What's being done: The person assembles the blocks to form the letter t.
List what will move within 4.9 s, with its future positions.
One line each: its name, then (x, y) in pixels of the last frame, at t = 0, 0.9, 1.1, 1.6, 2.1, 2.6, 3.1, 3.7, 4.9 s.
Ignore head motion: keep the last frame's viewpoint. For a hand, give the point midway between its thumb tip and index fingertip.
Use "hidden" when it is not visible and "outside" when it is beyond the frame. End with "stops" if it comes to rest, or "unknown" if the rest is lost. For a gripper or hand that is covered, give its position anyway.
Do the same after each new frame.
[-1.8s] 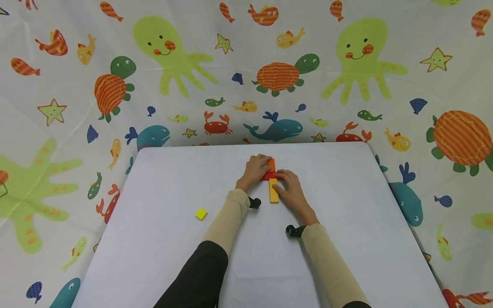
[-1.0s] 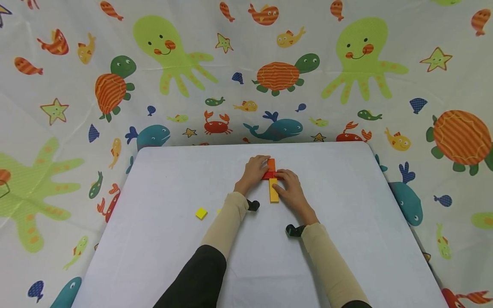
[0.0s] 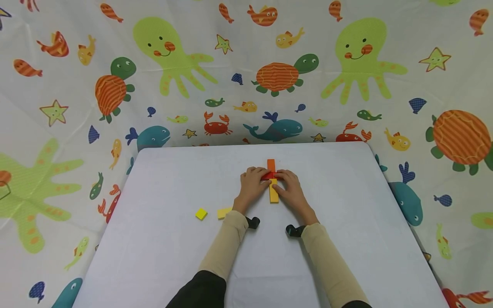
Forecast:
pale yellow rectangular block: (225, 213) (225, 213) (225, 213) (225, 213) (225, 213) (225, 213) (227, 213) (228, 211) (243, 211)
left hand: (266, 176) (266, 175) (262, 175) (248, 190) (234, 197) (227, 205) (225, 209) (223, 213) (241, 213)

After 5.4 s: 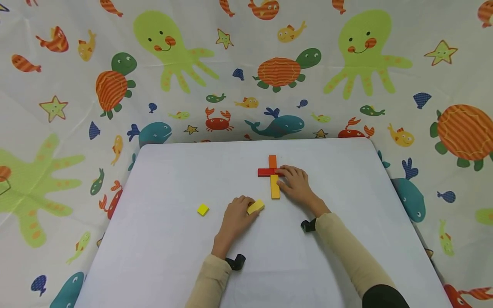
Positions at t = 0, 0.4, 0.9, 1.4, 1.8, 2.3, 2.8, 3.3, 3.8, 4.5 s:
pale yellow rectangular block: (255, 207) (262, 207) (266, 210) (268, 216) stops
small bright yellow square block: (203, 210) (203, 210) (203, 210) (203, 210) (203, 210) (203, 210) (203, 210) (203, 210) (206, 209) (213, 207)
left hand: (252, 208) (259, 209) (263, 212) (266, 217) (266, 219) (243, 205) (211, 200) (198, 204) (201, 209) (209, 207)

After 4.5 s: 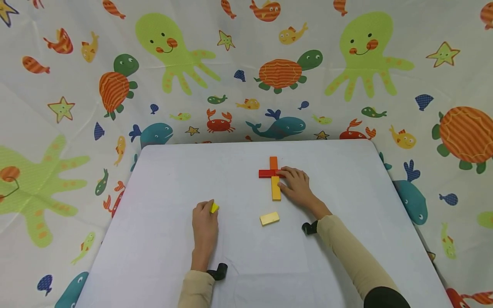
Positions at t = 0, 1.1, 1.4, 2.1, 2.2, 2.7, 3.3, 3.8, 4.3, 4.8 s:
small bright yellow square block: (214, 208) (244, 203) (254, 204) (272, 205) (274, 205) (280, 206) stops
left hand: (210, 208) (242, 204) (253, 206) (271, 208) (272, 208) (278, 210) (280, 210) (281, 210) (271, 198) (264, 178)

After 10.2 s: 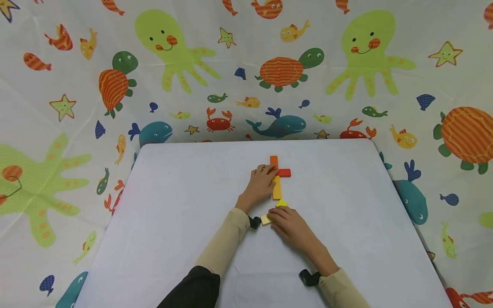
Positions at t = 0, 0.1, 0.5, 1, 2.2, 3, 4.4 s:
pale yellow rectangular block: (267, 219) (267, 219) (267, 219) (269, 217) (282, 209) (297, 206) (296, 207)
left hand: (273, 176) (273, 176) (273, 176) (274, 175) (274, 174) (275, 175) (276, 203)
right hand: (266, 223) (265, 223) (265, 221) (267, 219) (281, 213) (296, 209) (294, 211)

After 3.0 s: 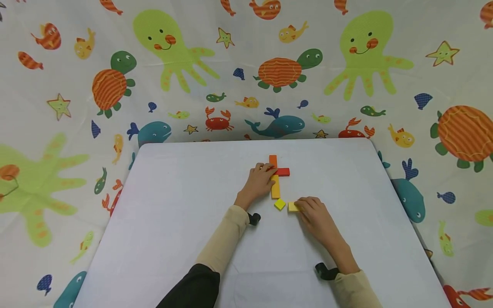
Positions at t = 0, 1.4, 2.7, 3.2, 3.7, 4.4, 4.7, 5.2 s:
left hand: (273, 175) (273, 204) (277, 207) (277, 207) (277, 206) (262, 190) (256, 178) (257, 172)
right hand: (293, 210) (291, 211) (291, 212) (291, 212) (290, 211) (289, 197) (285, 186) (281, 177)

